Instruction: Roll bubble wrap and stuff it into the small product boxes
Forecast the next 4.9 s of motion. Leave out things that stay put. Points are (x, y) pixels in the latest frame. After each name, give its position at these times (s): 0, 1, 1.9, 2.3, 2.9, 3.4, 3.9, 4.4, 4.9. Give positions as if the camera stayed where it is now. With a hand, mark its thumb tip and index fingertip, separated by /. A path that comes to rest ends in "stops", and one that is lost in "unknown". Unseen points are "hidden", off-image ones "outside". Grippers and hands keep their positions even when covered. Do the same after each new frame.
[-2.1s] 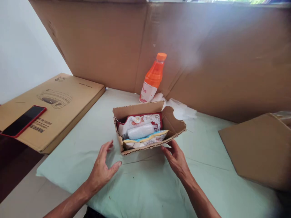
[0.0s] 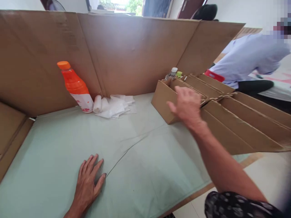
cardboard box with white carton: (170, 102) (138, 140) (70, 121) (71, 122) (63, 115) (61, 117) stops
long bubble wrap strip: hidden hidden (98, 93) (124, 121) (124, 121) (124, 134) (111, 188) (100, 172) (104, 177)
left hand: (101, 173)/(104, 161) (116, 159)/(109, 144) (56, 141)/(53, 139) (57, 142)/(53, 141) (61, 137)/(53, 135) (104, 167)/(99, 153) (107, 167)/(101, 153) (98, 153)/(94, 142) (100, 152)/(101, 147)
right hand: (168, 104)/(173, 91) (160, 144)/(152, 138) (111, 101)/(106, 98) (122, 133)/(118, 125) (99, 129)/(96, 119) (133, 127)/(130, 127) (117, 150)/(118, 151) (114, 181)/(111, 175) (120, 150)/(118, 147)

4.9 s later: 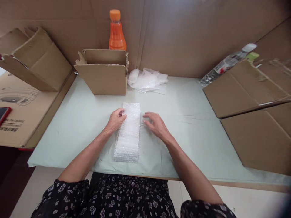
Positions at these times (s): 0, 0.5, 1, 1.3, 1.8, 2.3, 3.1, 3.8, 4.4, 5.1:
long bubble wrap strip: (128, 132) (131, 127) (133, 124) (133, 123) (131, 134) (130, 130) (132, 122) (131, 126) (131, 131) (129, 139)
left hand: (125, 116)/(126, 113) (125, 116)/(126, 116) (127, 110)/(127, 110) (129, 109)/(128, 110) (126, 113)/(126, 114) (116, 144)/(129, 141) (125, 131)/(128, 120) (126, 138)/(127, 127) (125, 138)/(128, 129) (126, 140)/(126, 133)
right hand: (143, 120)/(141, 118) (138, 101)/(138, 101) (149, 113)/(148, 108) (149, 145)/(140, 142) (146, 153)/(140, 153) (142, 159)/(135, 158) (139, 146)/(135, 141) (139, 142)/(136, 137) (136, 147)/(133, 140) (139, 136)/(140, 128)

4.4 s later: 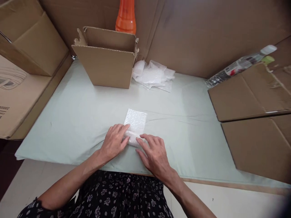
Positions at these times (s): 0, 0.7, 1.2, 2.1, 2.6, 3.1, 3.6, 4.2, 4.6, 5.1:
cardboard box with white carton: (108, 59) (108, 59) (108, 59) (114, 73) (108, 100) (110, 98) (134, 104) (44, 95) outside outside
long bubble wrap strip: (135, 128) (133, 138) (132, 133) (187, 104) (135, 106) (130, 116) (153, 108) (153, 108) hidden hidden
left hand: (127, 135)/(130, 126) (128, 139)/(128, 130) (131, 141)/(131, 126) (96, 78)/(101, 80) (89, 105)/(98, 107) (87, 107)/(91, 101) (97, 115)/(97, 106) (42, 124)/(32, 121) (8, 118)/outside (24, 115)/(0, 108)
right hand: (138, 145)/(135, 137) (142, 134)/(143, 125) (134, 132)/(133, 129) (191, 105)/(194, 97) (138, 98)/(141, 103) (143, 114)/(136, 117) (142, 125)/(144, 120) (81, 97)/(81, 95) unknown

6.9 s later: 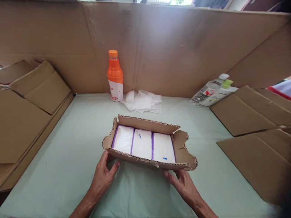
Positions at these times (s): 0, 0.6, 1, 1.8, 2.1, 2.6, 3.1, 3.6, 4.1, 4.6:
cardboard box with purple-edged tissue packs: (148, 144) (103, 104) (102, 105) (104, 105) (106, 96) stops
wide bubble wrap sheet: hidden (147, 99) (147, 100) (159, 132) (159, 132) (163, 138) (131, 157) (125, 156) (130, 163) (135, 151)
small folded bubble wrap piece: hidden hidden hidden hidden hidden (157, 122) (157, 122) (152, 91) (149, 92) (149, 92)
left hand: (117, 159)/(115, 153) (96, 123)/(91, 120) (96, 123)/(91, 122) (96, 122)/(92, 121) (98, 113)/(94, 112) (111, 142)/(108, 134) (133, 155)/(134, 152) (123, 145)/(121, 136) (125, 159)/(125, 143) (97, 110)/(91, 103)
right hand: (164, 168)/(160, 161) (133, 122)/(131, 113) (150, 102)/(146, 102) (137, 124)/(136, 115) (128, 112)/(127, 105) (173, 121)/(171, 122) (151, 140)/(148, 133) (153, 98)/(155, 91) (148, 138)/(149, 140) (130, 112)/(131, 103)

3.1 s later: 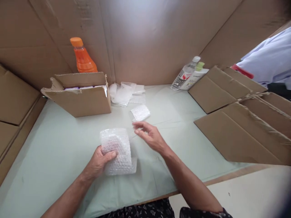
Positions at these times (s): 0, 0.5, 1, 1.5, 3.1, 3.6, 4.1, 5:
cardboard box with purple-edged tissue packs: (81, 96) (81, 96) (81, 96) (83, 94) (91, 94) (91, 94) (91, 94) (79, 122)
wide bubble wrap sheet: (117, 151) (112, 152) (117, 157) (121, 145) (95, 106) (90, 86) (89, 86) (85, 120)
small folded bubble wrap piece: (140, 113) (133, 83) (134, 85) stops
left hand: (117, 149)/(120, 146) (107, 142)/(107, 132) (111, 155)/(112, 139) (75, 111)/(66, 105) (64, 109)/(43, 90) (70, 88)/(76, 90) (77, 80)/(80, 91) (71, 158)/(60, 146)
right hand: (133, 131)/(131, 125) (133, 89)/(134, 81) (132, 130)/(133, 132) (110, 107)/(111, 97) (124, 102)/(117, 87) (110, 83)/(107, 85) (97, 81)/(99, 85) (109, 113)/(108, 104)

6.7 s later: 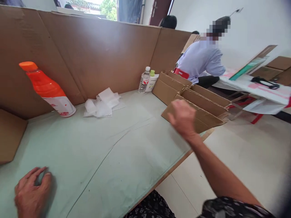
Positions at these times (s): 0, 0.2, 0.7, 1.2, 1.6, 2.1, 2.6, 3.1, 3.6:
cardboard box with red snack packets: (198, 115) (194, 116) (111, 144) (85, 134) (52, 118) stops
curled bubble wrap piece: (90, 106) (90, 106) (90, 106) (90, 106) (90, 106) (87, 102) (90, 96) (90, 96) (96, 106)
right hand: (167, 116)/(169, 106) (188, 108)/(190, 104) (141, 145)/(135, 140) (111, 138)/(111, 135) (89, 130)/(85, 122) (94, 101)/(92, 99) (97, 112)/(93, 105) (113, 110)/(110, 109) (116, 117)/(115, 115)

